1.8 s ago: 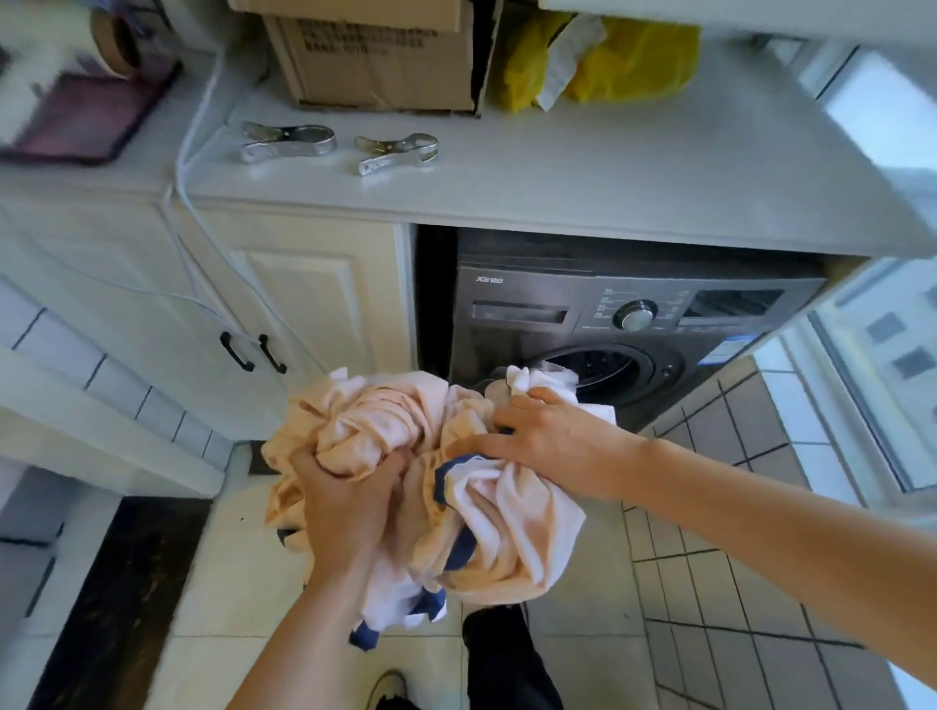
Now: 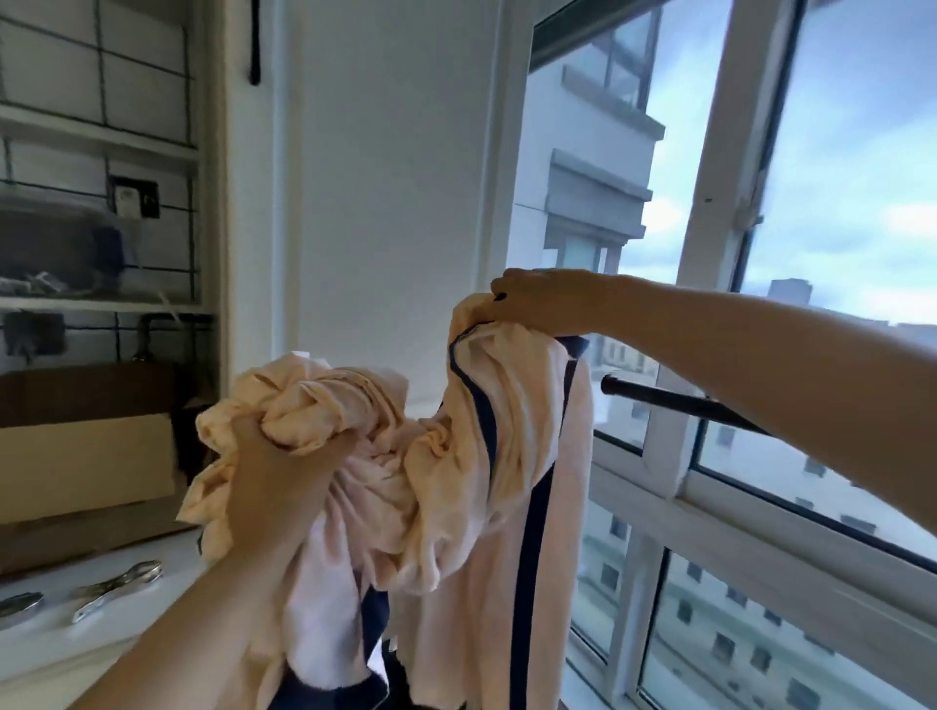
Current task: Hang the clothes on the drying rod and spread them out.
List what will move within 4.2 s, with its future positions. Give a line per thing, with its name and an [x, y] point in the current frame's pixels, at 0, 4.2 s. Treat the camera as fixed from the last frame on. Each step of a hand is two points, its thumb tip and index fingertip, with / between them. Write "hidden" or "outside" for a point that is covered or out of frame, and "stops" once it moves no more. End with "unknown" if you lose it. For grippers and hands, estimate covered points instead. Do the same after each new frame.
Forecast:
peach bed sheet with navy trim: [425, 498] outside
left hand: [351, 422]/[282, 415] outside
right hand: [505, 322]/[474, 323] [853, 676]/[832, 629]

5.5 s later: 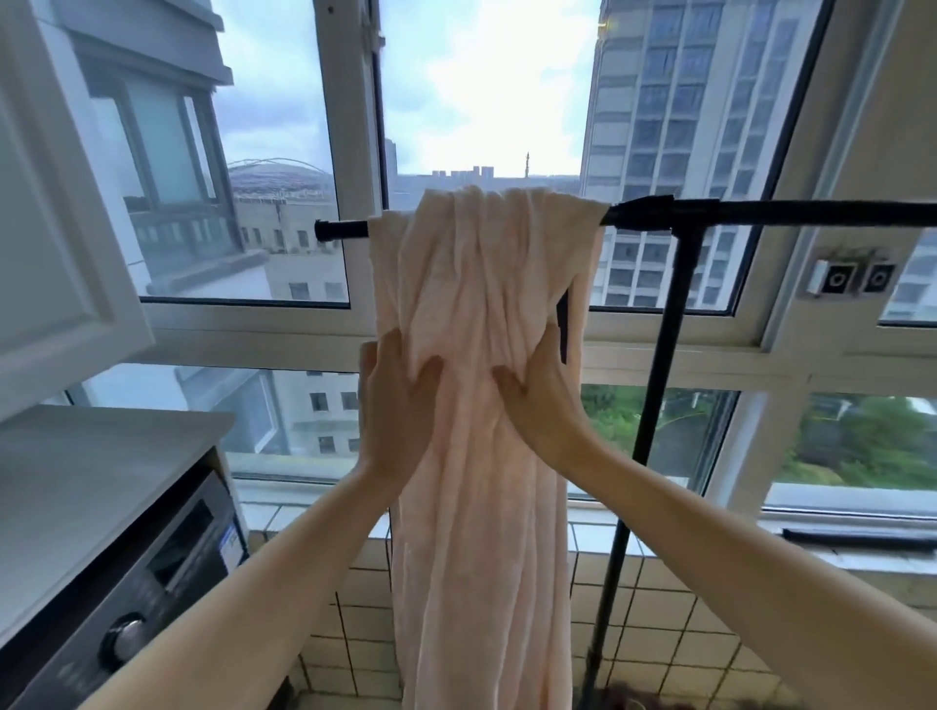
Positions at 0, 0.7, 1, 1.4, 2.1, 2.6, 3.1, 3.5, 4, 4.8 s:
peach bed sheet with navy trim: [476, 439] [477, 409] [479, 405] [518, 348] [516, 358] [501, 350] [558, 328] [594, 346] [578, 348] [538, 359]
left hand: [433, 357]/[415, 337] [450, 284]/[448, 329] [454, 247]/[466, 269] [506, 107]/[494, 142] [454, 212]/[463, 235] [424, 184]/[451, 186] [409, 136]/[426, 167] [453, 187]/[457, 180] [409, 174]/[425, 176] [341, 204]/[351, 216]
right hand: [495, 365]/[532, 295] [491, 287]/[565, 246] [527, 247]/[552, 211] [595, 142]/[603, 134] [544, 206]/[599, 169] [544, 183]/[556, 157] [664, 113]/[672, 102] [696, 167]/[734, 173] [491, 199]/[502, 180] [530, 192]/[539, 197]

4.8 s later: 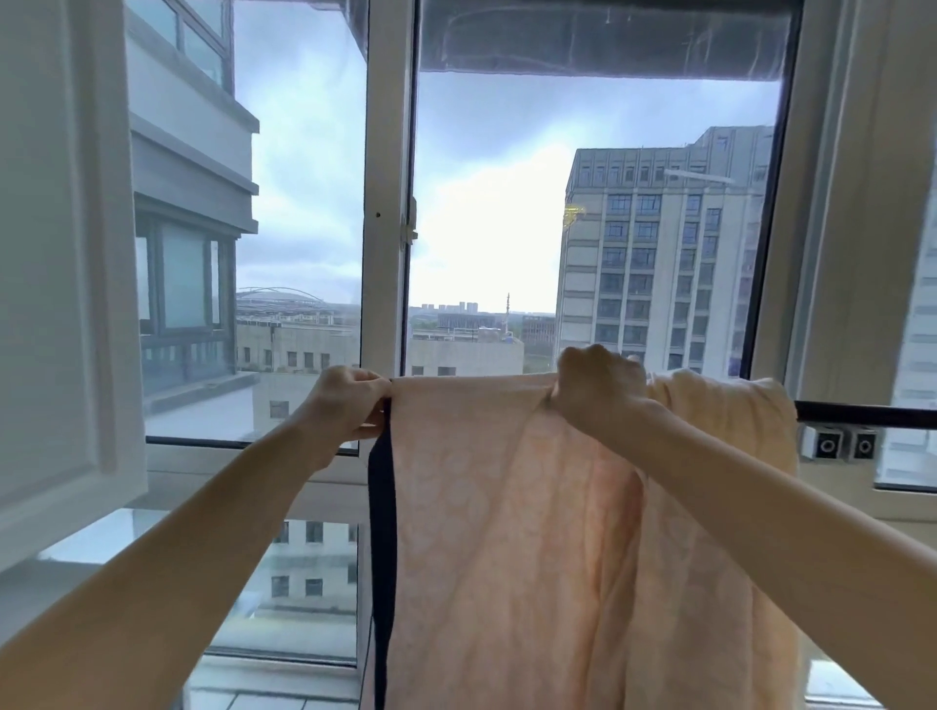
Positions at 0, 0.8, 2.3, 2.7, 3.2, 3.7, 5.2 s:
peach bed sheet with navy trim: [578, 549] [574, 561] [554, 595] [550, 574] [546, 562] [537, 578] [547, 603]
left hand: [389, 387]/[395, 396] [401, 387]/[395, 382] [408, 428]/[418, 423] [400, 413]/[410, 408] [394, 416]/[403, 404] [378, 421]/[381, 428] [364, 641]/[367, 633]
right hand: [561, 383]/[570, 390] [473, 387]/[479, 393] [441, 422]/[442, 429] [450, 361]/[456, 395] [440, 335]/[456, 374] [405, 392]/[421, 398] outside

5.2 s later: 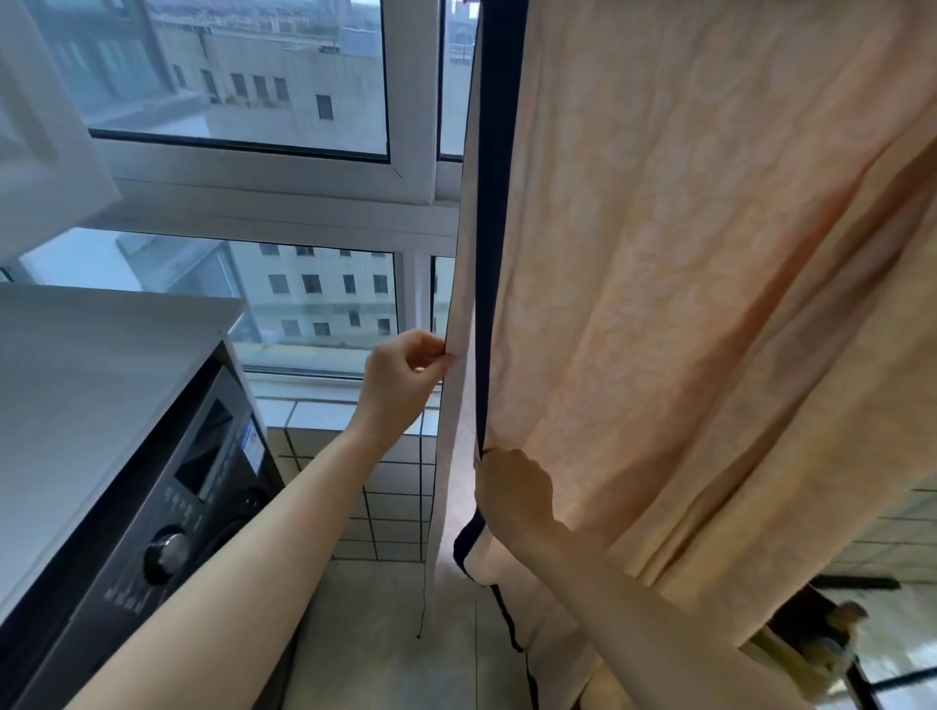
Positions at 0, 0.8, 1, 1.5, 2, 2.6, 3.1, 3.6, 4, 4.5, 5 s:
peach bed sheet with navy trim: [666, 322] [674, 308] [681, 303] [681, 311] [675, 312] [675, 314] [682, 307] [661, 320] [678, 311] [769, 321] [819, 248]
left hand: [450, 358]/[452, 350] [459, 362]/[460, 357] [463, 362]/[466, 359] [462, 377]/[465, 369] [461, 313]/[458, 309] [440, 418]/[430, 415] [467, 517]/[470, 508] [428, 552]/[426, 551] [448, 443]/[444, 428] [501, 145]/[493, 129] outside
right hand: [489, 462]/[487, 475] [467, 373]/[489, 354] [496, 364]/[543, 345] [514, 378]/[518, 391] [511, 436]/[514, 456] [521, 429]/[522, 443] [525, 412]/[526, 419] [492, 457]/[492, 462] [488, 440]/[490, 441] [631, 253]/[627, 248] outside

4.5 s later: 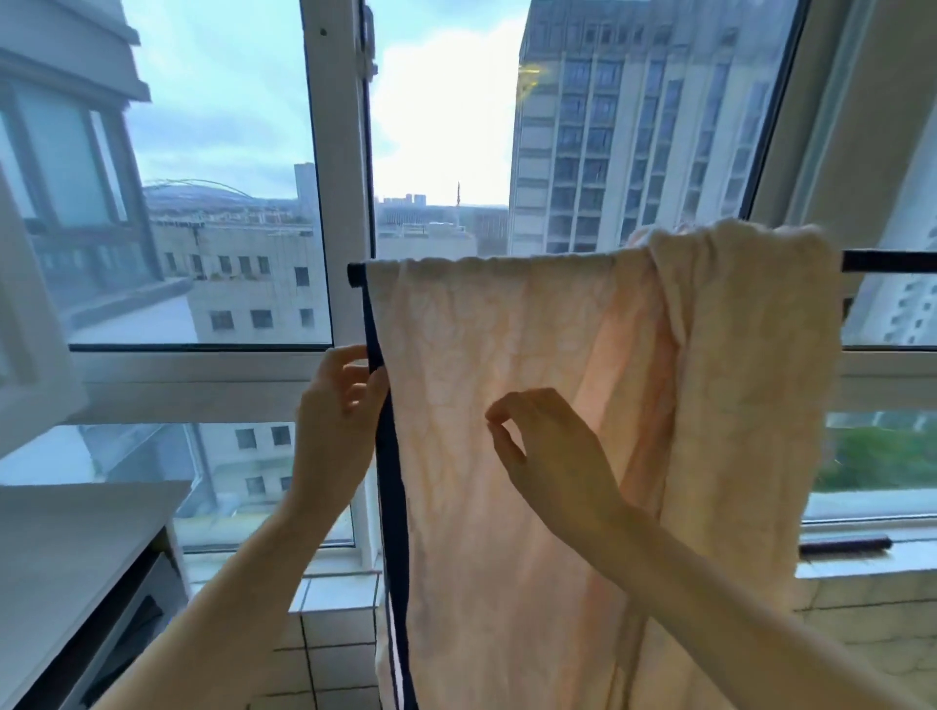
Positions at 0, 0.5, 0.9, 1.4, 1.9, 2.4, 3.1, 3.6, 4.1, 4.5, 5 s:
peach bed sheet with navy trim: [600, 476] [619, 419] [640, 396] [641, 391] [654, 386] [694, 387] [706, 389] [699, 393] [708, 390] [737, 393] [828, 395]
left hand: [387, 366]/[382, 354] [406, 279]/[405, 275] [419, 263]/[413, 263] [639, 258]/[638, 233] [586, 242]/[584, 253] [576, 243]/[582, 255] [699, 232]/[699, 232] [591, 238]/[603, 225] [825, 241]/[799, 236] [825, 227]/[810, 233] outside/[900, 202]
right hand: [497, 429]/[494, 425] [561, 255]/[559, 247] [649, 222]/[636, 245] [695, 226]/[685, 215] [757, 211]/[732, 217] [858, 199]/[834, 192] [831, 244]/[790, 239] [850, 237]/[816, 249] [852, 239]/[833, 211] outside outside/[930, 235]

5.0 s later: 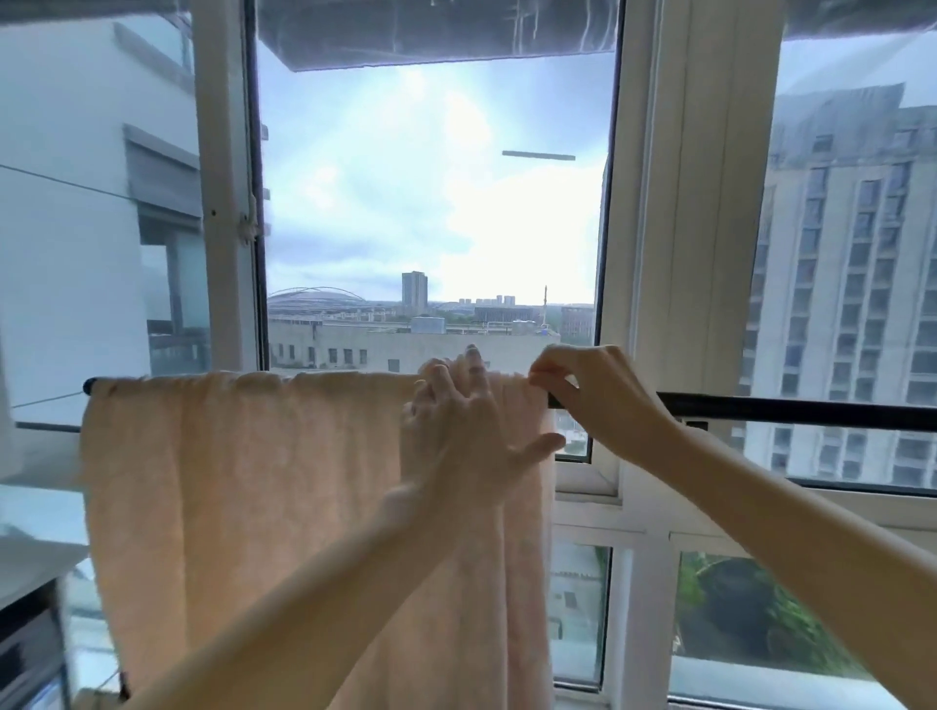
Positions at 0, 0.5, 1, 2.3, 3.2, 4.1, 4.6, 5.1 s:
peach bed sheet with navy trim: [322, 527] [348, 544] [334, 509] [340, 492] [444, 518] [421, 542] [464, 534] [442, 538]
left hand: [563, 431]/[466, 349] [464, 390]/[469, 358] [403, 377]/[410, 369] [408, 342]/[412, 341] [544, 345]/[555, 328] [492, 380]/[502, 349] [730, 499]/[696, 472] [620, 459]/[615, 506]
right hand: [533, 371]/[529, 377] [521, 391]/[503, 369] [447, 326]/[452, 346] [517, 287]/[510, 277] [669, 362]/[667, 365] [651, 426]/[684, 371] [707, 441]/[682, 444] [630, 461]/[627, 472]

